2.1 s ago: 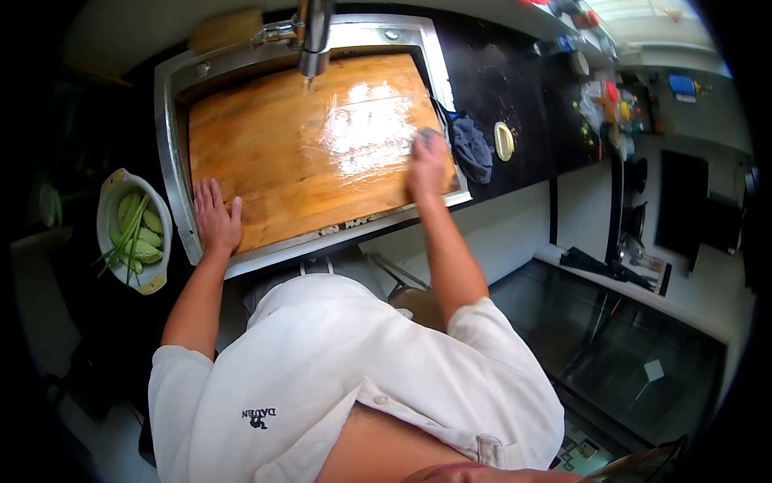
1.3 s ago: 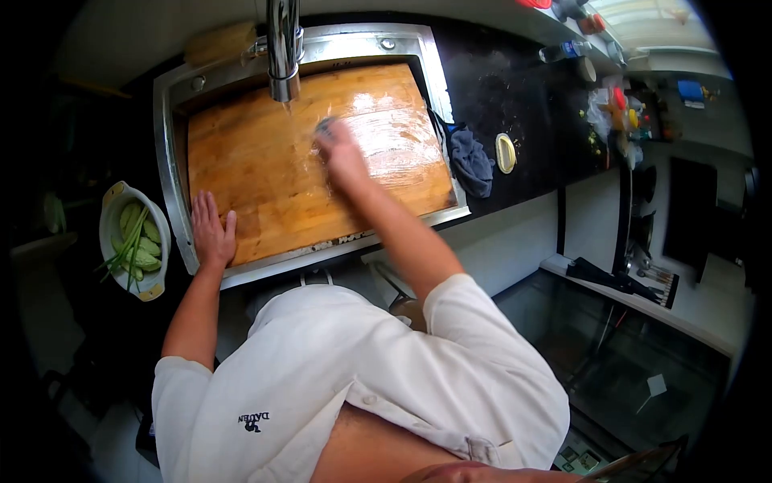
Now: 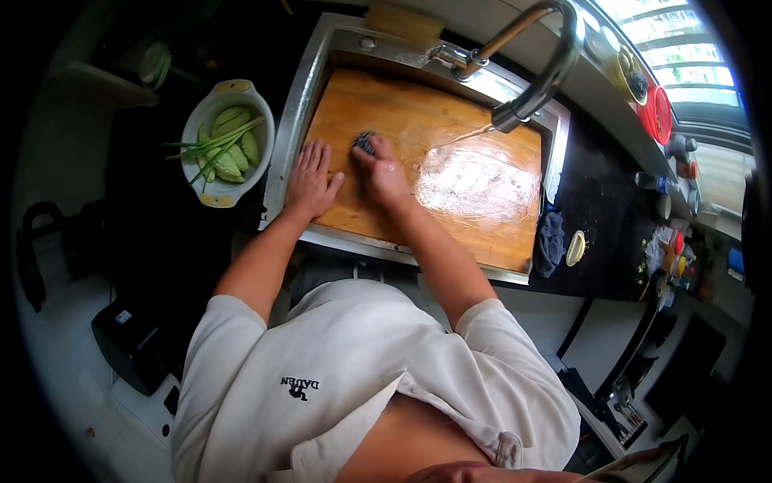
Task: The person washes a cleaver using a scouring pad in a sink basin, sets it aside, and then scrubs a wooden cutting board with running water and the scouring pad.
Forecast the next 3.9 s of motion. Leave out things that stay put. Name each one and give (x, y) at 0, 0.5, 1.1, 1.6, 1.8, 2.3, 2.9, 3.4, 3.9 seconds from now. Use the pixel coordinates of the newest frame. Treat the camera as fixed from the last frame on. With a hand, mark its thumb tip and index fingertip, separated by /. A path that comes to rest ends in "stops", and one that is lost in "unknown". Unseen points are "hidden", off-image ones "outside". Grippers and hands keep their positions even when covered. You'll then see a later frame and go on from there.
steel wool scouring pad: (363, 144) (461, 143) (323, 147) (283, 204) (316, 137) (342, 105) (408, 162) (310, 187) (372, 180)
wooden cutting board: (427, 167) (407, 164) (400, 167) (398, 167) (396, 163) (391, 164) (399, 168) (407, 169) (411, 168)
left hand: (339, 175)/(326, 145) (319, 173)/(317, 152) (300, 218)/(279, 203) (298, 221)/(285, 210) stops
right hand: (368, 165)/(361, 150) (458, 157)/(458, 142) (340, 163)/(325, 150) (300, 212)/(285, 211) (324, 157)/(312, 151) (343, 121)/(333, 115) (403, 182)/(393, 166) (326, 208)/(313, 189) (372, 199)/(366, 183)

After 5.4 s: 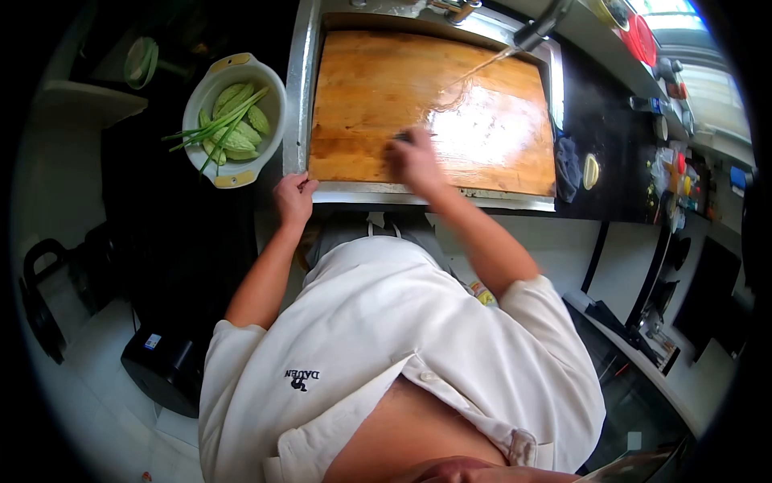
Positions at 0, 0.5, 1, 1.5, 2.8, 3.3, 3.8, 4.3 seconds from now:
steel wool scouring pad: (402, 141) (454, 96) (460, 80) (448, 72) (348, 140) (415, 138) (535, 166) (541, 165)
right hand: (398, 157)/(396, 151) (451, 93)/(452, 85) (477, 64)/(452, 59) (453, 60)/(442, 52) (359, 158)/(353, 146) (416, 156)/(412, 146) (523, 174)/(527, 162) (532, 169)/(538, 159)

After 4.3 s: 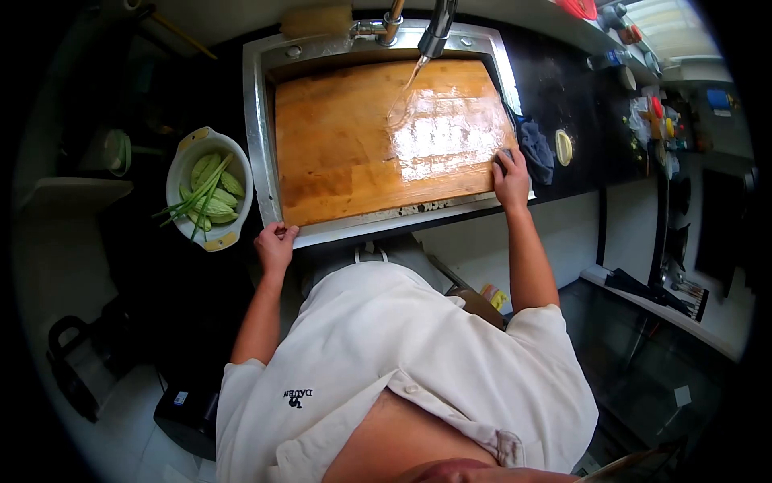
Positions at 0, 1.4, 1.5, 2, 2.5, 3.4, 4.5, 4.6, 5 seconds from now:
steel wool scouring pad: (503, 157) (530, 159) (522, 158) (337, 165) (351, 119) (394, 88) (309, 115) (325, 159) (305, 98)
left hand: (295, 228)/(284, 226) (296, 228)/(285, 228) (296, 228)/(285, 228) (295, 228)/(284, 228) (301, 232)/(288, 224) (310, 233)/(283, 225) stops
right hand: (495, 164)/(499, 153) (521, 162)/(523, 152) (515, 160)/(518, 152) (352, 179)/(340, 170) (361, 128)/(354, 120) (400, 93)/(397, 87) (325, 130)/(305, 119) (343, 166)/(320, 161) (316, 109)/(299, 102)

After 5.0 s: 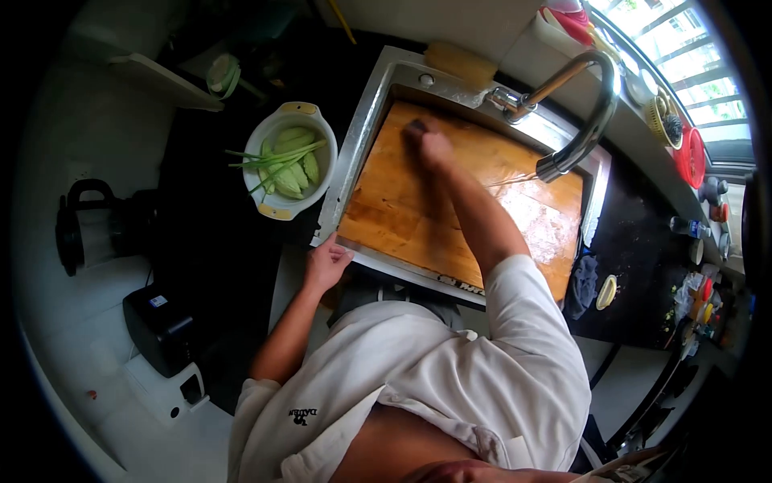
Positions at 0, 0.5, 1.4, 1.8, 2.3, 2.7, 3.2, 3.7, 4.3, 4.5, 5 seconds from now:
steel wool scouring pad: (416, 129) (434, 116) (364, 210) (499, 204) (431, 159) (418, 190) (376, 210) (340, 222) (343, 220) (353, 227) (342, 219)
wooden cutting board: (466, 198) (468, 198) (471, 201) (465, 200) (461, 203) (462, 203) (460, 202) (455, 204) (456, 204) (453, 206) (435, 205)
left hand: (351, 253)/(336, 233) (346, 258)/(335, 241) (350, 243)/(338, 221) (352, 244)/(341, 224) (347, 251)/(337, 228) (347, 245)/(341, 227) (347, 248)/(342, 232) (343, 252)/(343, 233) (337, 252)/(342, 236) stops
right hand: (420, 144)/(409, 129) (425, 125)/(426, 119) (377, 231)/(362, 214) (484, 215)/(487, 201) (439, 172)/(428, 158) (419, 200)/(419, 183) (378, 236)/(373, 223) (347, 241)/(339, 234) (346, 239)/(341, 235) (353, 242)/(348, 238) (340, 234)/(340, 229)

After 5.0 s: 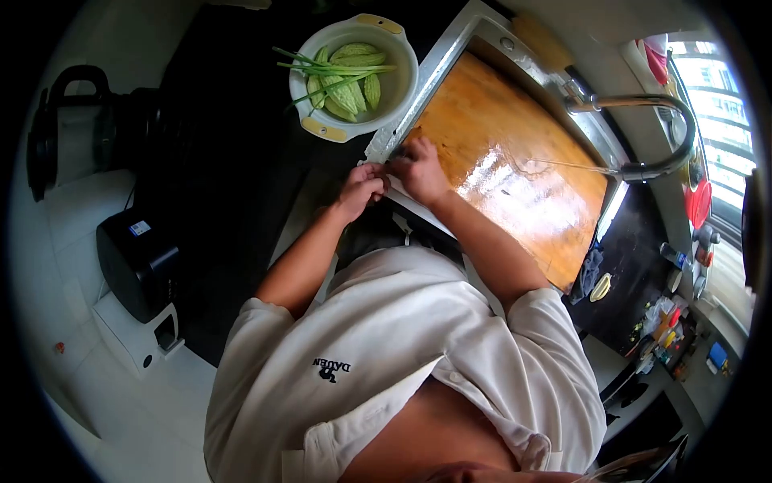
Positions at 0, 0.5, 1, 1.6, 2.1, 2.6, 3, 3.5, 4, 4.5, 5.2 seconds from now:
steel wool scouring pad: (399, 155) (394, 157) (403, 146) (427, 126) (400, 153) (453, 179) (487, 221) (513, 237) (533, 249) (552, 263) (574, 292)
wooden cutting board: (503, 165) (501, 163) (501, 164) (502, 165) (500, 168) (512, 168) (516, 171) (521, 179) stops
left hand: (382, 185)/(388, 173) (381, 186)/(389, 173) (380, 186)/(388, 173) (380, 183)/(388, 172) (378, 185)/(390, 172) (377, 178)/(388, 167) (386, 172)/(388, 172) (399, 166)/(390, 173) (399, 162)/(391, 168) (395, 159)/(388, 164) (393, 156)/(386, 161)
right hand: (394, 171)/(394, 165) (391, 172)/(392, 165) (396, 169)/(399, 164) (417, 147)/(417, 143) (401, 169)/(396, 165) (445, 192)/(444, 189) (476, 232)/(473, 220) (502, 246)/(499, 240) (524, 255)/(524, 254) (543, 267)/(543, 270) (569, 292)/(569, 291)

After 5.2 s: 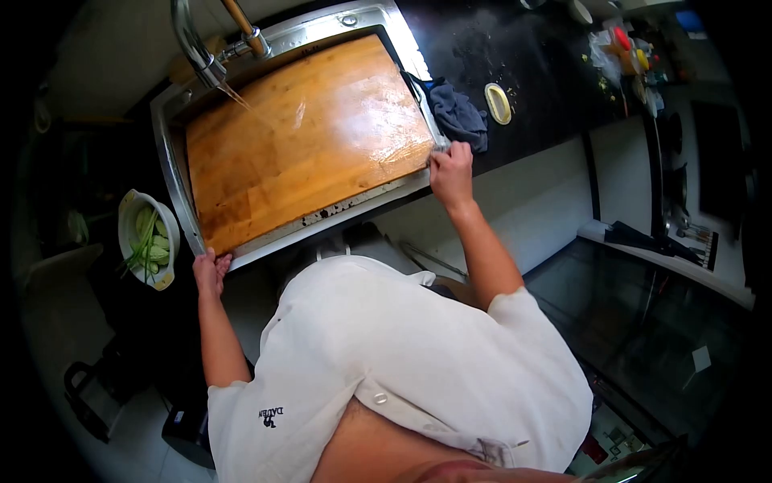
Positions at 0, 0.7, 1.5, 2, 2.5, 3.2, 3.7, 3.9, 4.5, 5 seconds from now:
steel wool scouring pad: (440, 151) (352, 110) (321, 132) (255, 191) (391, 93) (218, 204) (382, 73) (311, 86) (389, 91) (420, 121)
wooden cutting board: (308, 139) (294, 142) (289, 144) (298, 142) stops
right hand: (435, 157)/(434, 157) (344, 125)/(343, 117) (324, 149)/(318, 143) (264, 204)/(256, 197) (380, 101)/(382, 93) (227, 215)/(221, 210) (368, 84)/(370, 75) (306, 102)/(309, 94) (384, 101)/(381, 94) (414, 133)/(410, 123)

